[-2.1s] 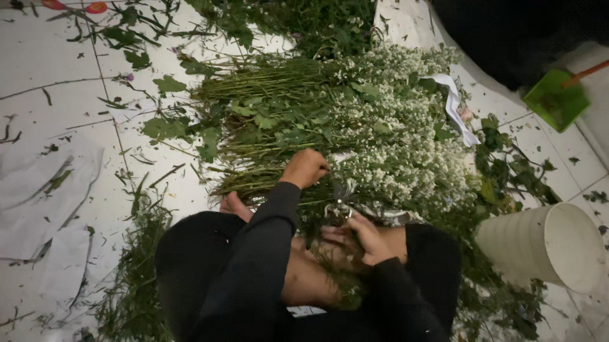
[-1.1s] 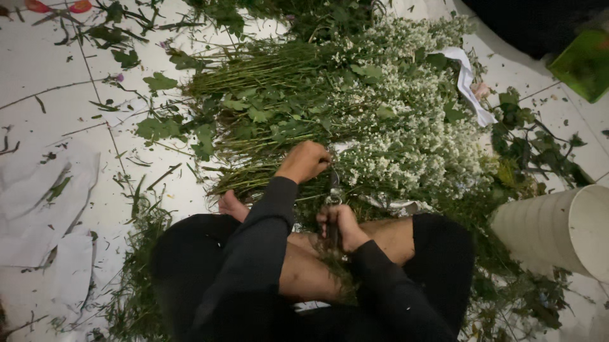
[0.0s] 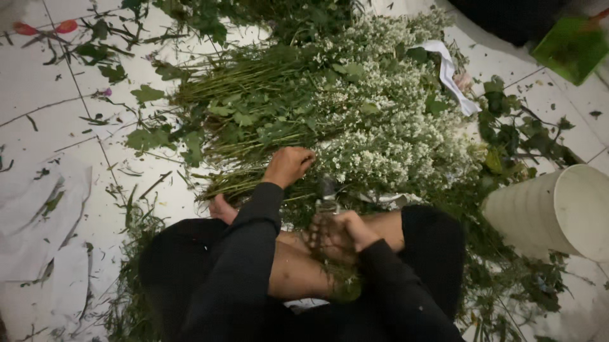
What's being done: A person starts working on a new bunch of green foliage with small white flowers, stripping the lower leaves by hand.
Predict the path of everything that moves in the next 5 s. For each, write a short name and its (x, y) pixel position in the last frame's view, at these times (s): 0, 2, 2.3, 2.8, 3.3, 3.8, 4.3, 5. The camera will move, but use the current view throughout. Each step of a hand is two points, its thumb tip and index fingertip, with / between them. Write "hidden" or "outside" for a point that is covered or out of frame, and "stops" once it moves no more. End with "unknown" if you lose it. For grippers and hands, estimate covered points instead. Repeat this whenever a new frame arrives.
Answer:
metal pruning shears: (326, 201) (358, 251) (377, 204) (351, 194) hidden hidden hidden hidden
large bunch of white flowers: (357, 165) (357, 165) (357, 165) (350, 162) (361, 142) (372, 95) (360, 131) (383, 106)
left hand: (310, 165)/(311, 163) (300, 152)/(299, 157) (309, 174)/(301, 157) (306, 189)/(294, 162) (300, 163)/(300, 133) (275, 123)/(264, 85) (259, 162)/(270, 126) (322, 166)/(290, 95)
right hand: (335, 227)/(343, 224) (372, 271)/(373, 275) (381, 234)/(360, 209) (348, 206)/(339, 216) (330, 220)/(324, 228) (394, 194)/(380, 179) (304, 181)/(301, 190) (369, 172)/(334, 151)

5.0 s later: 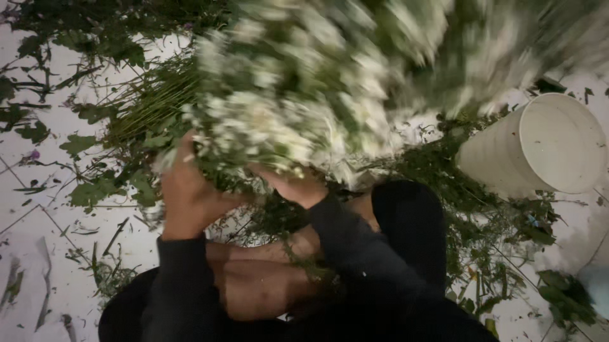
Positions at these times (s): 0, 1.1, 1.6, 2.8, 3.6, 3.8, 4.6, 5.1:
large bunch of white flowers: (309, 100) (155, 195) (203, 195) (197, 211) stops
long branching white flower stem: hidden hidden hidden (242, 174) (191, 142) (153, 134) (100, 171) (50, 190)
left hand: (253, 191)/(190, 125) (301, 179)/(305, 194) (302, 217)/(289, 218) (299, 207)/(282, 195) (281, 182)/(289, 200) (230, 168)/(234, 130) (180, 175)/(150, 132) (133, 185)/(211, 183)
right hand: (318, 171)/(274, 160) (255, 177)/(244, 145) (303, 151)/(306, 148) (299, 164)/(292, 160) (325, 155)/(334, 154) (320, 188)/(318, 161) (257, 214)/(250, 186) (179, 217)/(195, 217)

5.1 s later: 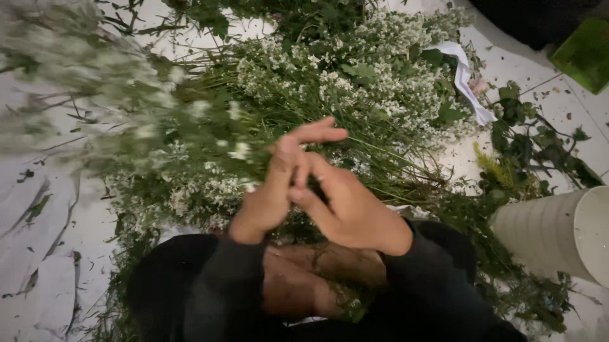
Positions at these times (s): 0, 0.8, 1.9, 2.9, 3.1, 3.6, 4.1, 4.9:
long branching white flower stem: (195, 133) (203, 137) (155, 171) (204, 160) (208, 170) (245, 193) (249, 235) (219, 185)
left hand: (284, 154)/(325, 174) (223, 117)/(277, 135) (75, 140)/(94, 147) (328, 210)/(323, 169) (340, 217)/(332, 194) (328, 224)/(317, 207) (319, 237)/(309, 235) (283, 173)/(259, 182)
right hand: (294, 197)/(300, 201) (332, 231)/(327, 253) (472, 223)/(478, 245) (391, 211)/(368, 223) (369, 224)/(356, 209) (356, 222)/(355, 217) (326, 264)/(317, 267) (374, 220)/(366, 217)

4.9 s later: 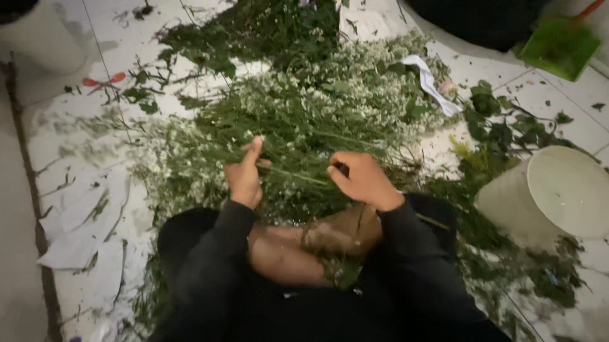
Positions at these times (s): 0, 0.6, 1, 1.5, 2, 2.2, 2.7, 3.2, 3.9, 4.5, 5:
long branching white flower stem: (219, 157) (251, 127) (255, 100) (248, 116) (247, 117) (236, 122) (239, 128) (237, 131) (236, 129) (229, 128) (364, 60)
left hand: (262, 146)/(252, 163) (287, 130)/(288, 142) (293, 134)/(275, 115) (315, 142)/(303, 137) (309, 130)/(303, 147) (283, 113)/(277, 141) (284, 131)/(275, 143) (286, 125)/(272, 138) (280, 123)/(270, 139) (257, 114)/(261, 134) (194, 115)/(227, 115)
right hand: (332, 175)/(329, 177) (306, 157)/(305, 153) (322, 136)/(316, 129) (313, 143)/(310, 147) (310, 146)/(305, 151) (319, 146)/(316, 152) (333, 153)/(334, 157) (322, 147)/(315, 137) (334, 152)/(335, 157) (326, 163)/(327, 139) (431, 154)/(430, 149)

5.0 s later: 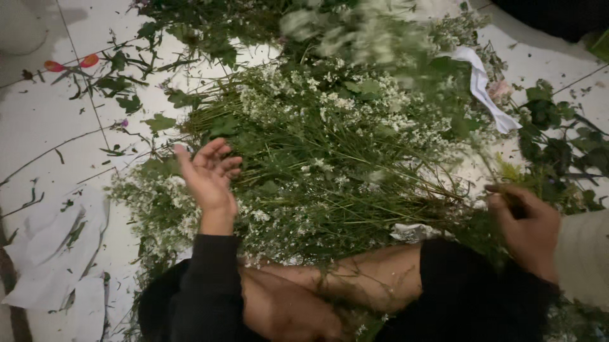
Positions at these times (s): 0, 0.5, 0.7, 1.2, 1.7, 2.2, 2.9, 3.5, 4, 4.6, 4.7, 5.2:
long branching white flower stem: (419, 81) (447, 131) (447, 131) hidden hidden hidden hidden hidden hidden hidden hidden hidden
thin white flower stem: hidden hidden hidden (332, 141) (324, 132) (323, 126) (313, 129) (337, 157) (360, 193) (353, 197) (357, 187) (340, 171)
left hand: (175, 158)/(222, 148) (212, 149)/(236, 150) (211, 149)/(232, 152) (291, 177)/(294, 192) (355, 225)/(352, 194) (351, 201)/(340, 195) (287, 167)/(299, 177) (394, 244)/(402, 209) (363, 224)/(370, 230) (355, 225)/(365, 234) (359, 225)/(370, 227) (374, 234)/(379, 230)
right hand: (490, 207)/(487, 195) (451, 208)/(464, 192) (376, 232)/(381, 208) (422, 196)/(423, 197) (395, 182)/(416, 150) (426, 164)/(426, 172) (405, 189)/(409, 164) (528, 225)/(503, 226) outside outside outside (407, 279)/(409, 266)

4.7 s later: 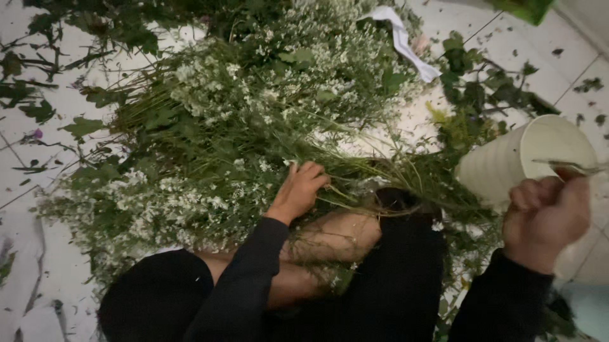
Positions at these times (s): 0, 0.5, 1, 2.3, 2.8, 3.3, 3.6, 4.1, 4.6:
thin white flower stem: (304, 143) (287, 134) hidden hidden hidden hidden hidden hidden hidden
leafy green sprig with few white flowers: hidden hidden (316, 160) (283, 212) (282, 217) (313, 247) (359, 144) (242, 176) (231, 175)
left hand: (317, 186)/(328, 185) (330, 187)/(334, 182) (325, 197)/(323, 190) (199, 162)/(96, 162) (208, 226)/(208, 230) (168, 154)/(163, 146) (85, 198)/(123, 191) (283, 201)/(308, 193) (261, 185)/(289, 185)
right hand: (567, 178)/(568, 175) (366, 220)/(366, 207) (391, 192)/(387, 195) (375, 234)/(376, 249) (393, 246)/(417, 256) (432, 270)/(454, 281) (433, 252)/(417, 243) (328, 234)/(319, 221) (293, 223)/(283, 220)

